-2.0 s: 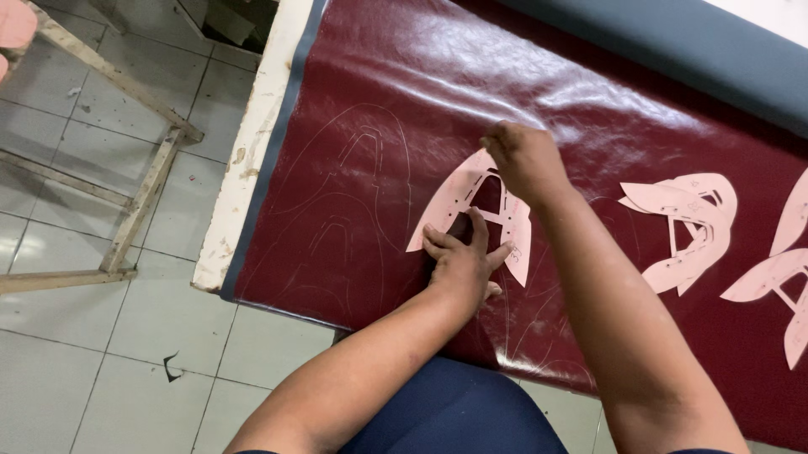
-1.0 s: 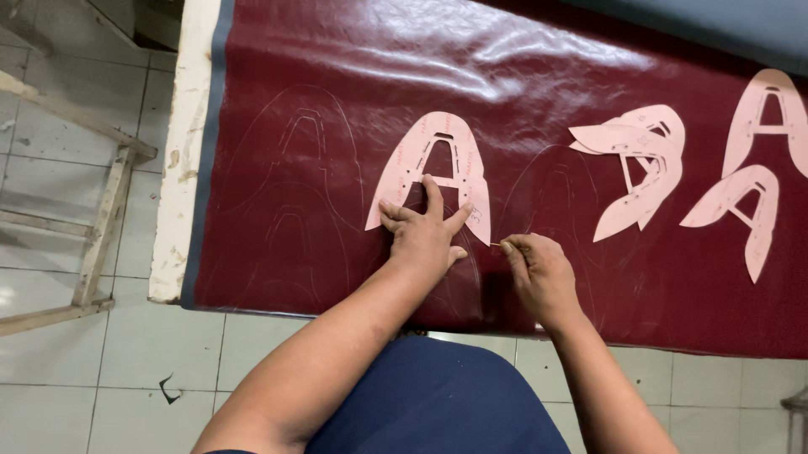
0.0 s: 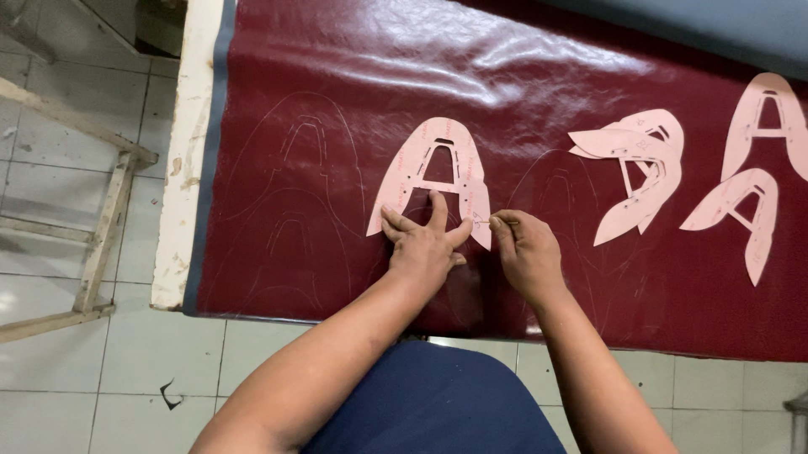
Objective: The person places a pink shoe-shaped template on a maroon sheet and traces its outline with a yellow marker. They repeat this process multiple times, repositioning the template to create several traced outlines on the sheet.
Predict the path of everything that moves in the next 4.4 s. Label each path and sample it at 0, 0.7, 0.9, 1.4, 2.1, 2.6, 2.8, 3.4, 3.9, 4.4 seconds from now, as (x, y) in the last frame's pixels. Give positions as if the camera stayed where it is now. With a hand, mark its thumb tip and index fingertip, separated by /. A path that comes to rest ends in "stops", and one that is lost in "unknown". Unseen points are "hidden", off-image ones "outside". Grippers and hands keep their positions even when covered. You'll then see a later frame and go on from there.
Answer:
pink shoe template marked 39: (436, 180) (432, 177) (428, 179) (427, 182) (420, 174) (413, 175) (413, 179) (419, 179) (429, 176) (431, 179)
thin yellow marker: (487, 221) (466, 198) (461, 183) (465, 186) (436, 131) (415, 153) (414, 170) (416, 183) (410, 194) (442, 182)
left hand: (461, 262)/(470, 220) (452, 258)/(466, 221) (450, 258)/(462, 220) (446, 263)/(460, 223) (441, 253)/(452, 216) (445, 255)/(458, 217) (443, 258)/(455, 222) (452, 261)/(448, 220) (456, 259)/(440, 211) (445, 261)/(465, 228)
right hand: (492, 219)/(495, 219) (463, 203)/(469, 200) (460, 186)/(465, 182) (457, 187)/(461, 184) (432, 127)/(440, 127) (414, 153)/(415, 152) (414, 170)/(417, 166) (417, 186)/(418, 177) (414, 199)/(416, 193) (445, 185)/(444, 184)

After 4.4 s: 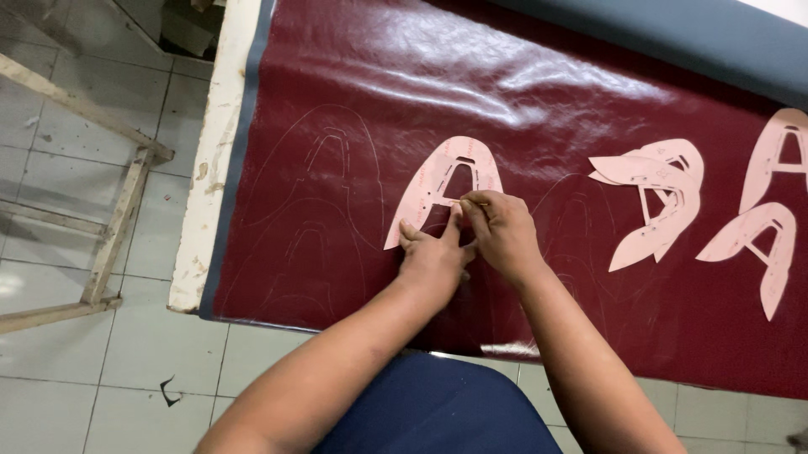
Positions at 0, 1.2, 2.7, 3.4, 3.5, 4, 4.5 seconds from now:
pink shoe template marked 39: (449, 195) (461, 203) (455, 198) (461, 199) (461, 199) (466, 200) (480, 200)
thin yellow marker: (462, 201) (425, 247) (452, 173) (466, 160) (462, 161) (478, 147) (491, 150)
left hand: (460, 279)/(481, 246) (412, 231)/(428, 209) (426, 200)/(430, 195) (419, 214)/(441, 185) (420, 213)/(442, 189) (432, 210)/(450, 189) (448, 204)/(476, 189)
right hand: (465, 203)/(464, 203) (426, 256)/(425, 248) (451, 173)/(455, 174) (464, 159)/(468, 158) (461, 159)/(465, 156) (479, 146)/(480, 143) (491, 149)/(492, 144)

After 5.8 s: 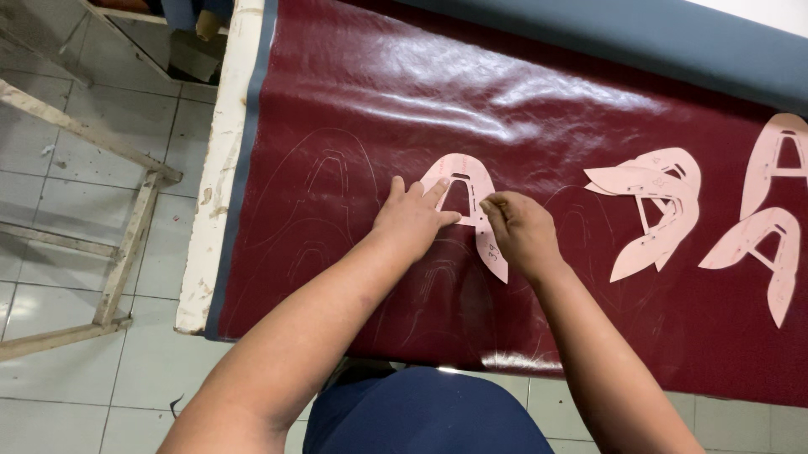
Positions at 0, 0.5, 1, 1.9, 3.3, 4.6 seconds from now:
pink shoe template marked 39: (462, 218) (461, 219) (455, 218) (439, 210) (476, 295) (588, 219)
thin yellow marker: (484, 204) (495, 221) (496, 236) (433, 209) (552, 378) (638, 392)
maroon sheet with gray-backed roll: (538, 190) (538, 190) (538, 190) (538, 190) (538, 190) (552, 313)
left hand: (429, 224)/(459, 217) (426, 229)/(463, 219) (425, 214)/(442, 200) (399, 232)/(419, 205) (452, 390)/(451, 352) (328, 377)/(298, 342)
right hand: (484, 203)/(488, 200) (500, 220)/(501, 216) (499, 238)/(500, 233) (433, 211)/(435, 204) (524, 385)/(539, 360) (621, 386)/(625, 367)

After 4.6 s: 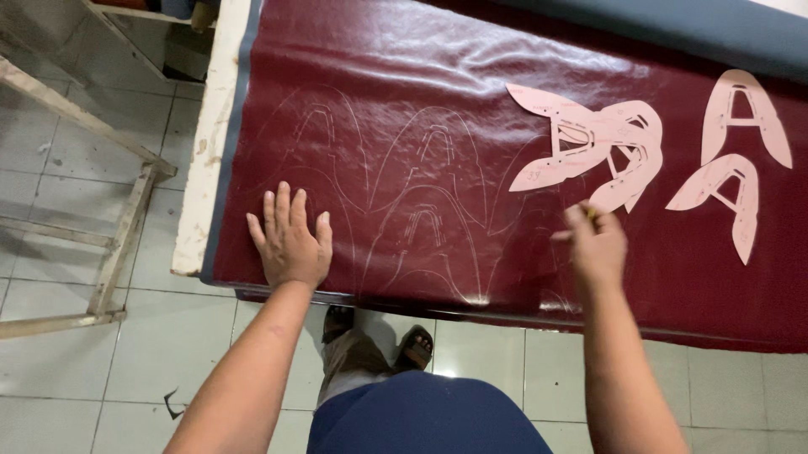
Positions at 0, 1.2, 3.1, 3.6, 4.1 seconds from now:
pink shoe template: (742, 120) (742, 120) (742, 120) (643, 135) hidden
thin yellow marker: (590, 214) (497, 247) (566, 217) hidden hidden
maroon sheet with gray-backed roll: (515, 154) (454, 158) (432, 130) stops
left hand: (326, 212)/(299, 185) (181, 243)/(158, 227) unknown
right hand: (574, 207)/(579, 201) (459, 244)/(504, 217) (542, 202)/(576, 217) (610, 144)/(651, 146) unknown

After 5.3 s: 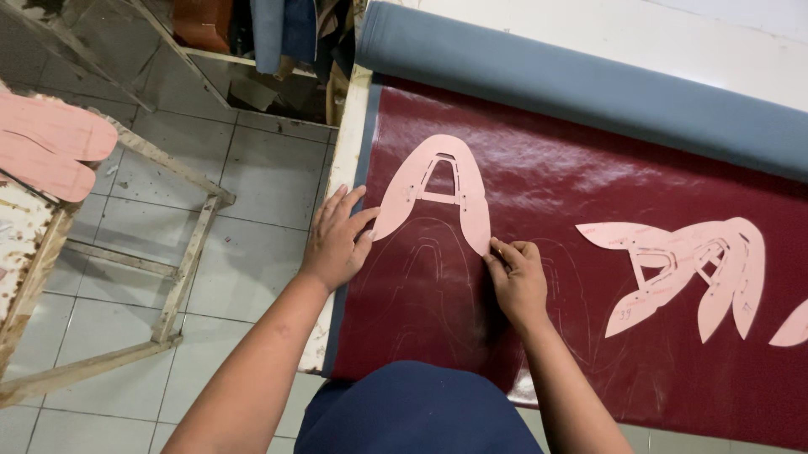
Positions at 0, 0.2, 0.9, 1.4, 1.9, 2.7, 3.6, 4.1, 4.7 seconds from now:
left hand: (369, 234)/(378, 210) (359, 236)/(373, 216) (364, 237)/(372, 220) (369, 239)/(376, 220) (356, 237)/(376, 219) (371, 241)/(376, 219) (374, 241)/(377, 221) (371, 241)/(383, 220) (468, 267)/(473, 217)

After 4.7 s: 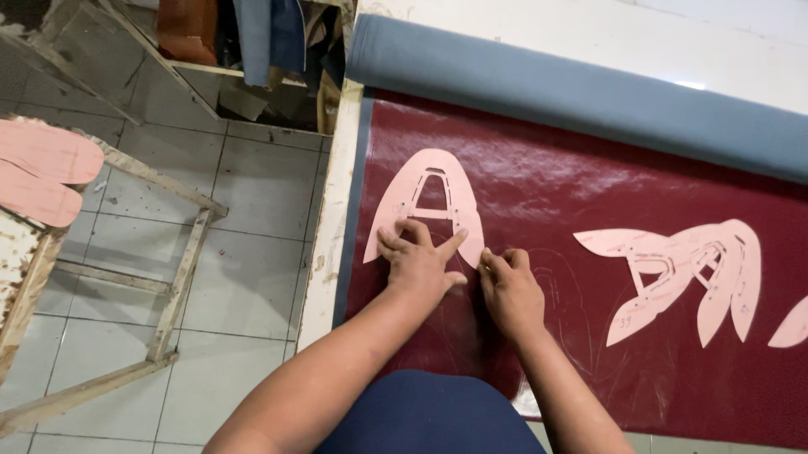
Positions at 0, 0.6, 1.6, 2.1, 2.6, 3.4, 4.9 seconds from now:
left hand: (461, 278)/(464, 229) (406, 249)/(414, 217) (379, 239)/(381, 212) (371, 237)/(380, 215) (372, 237)/(381, 214) (401, 232)/(409, 221) (379, 233)/(394, 212)
right hand: (480, 266)/(483, 255) (473, 263)/(482, 229) stops

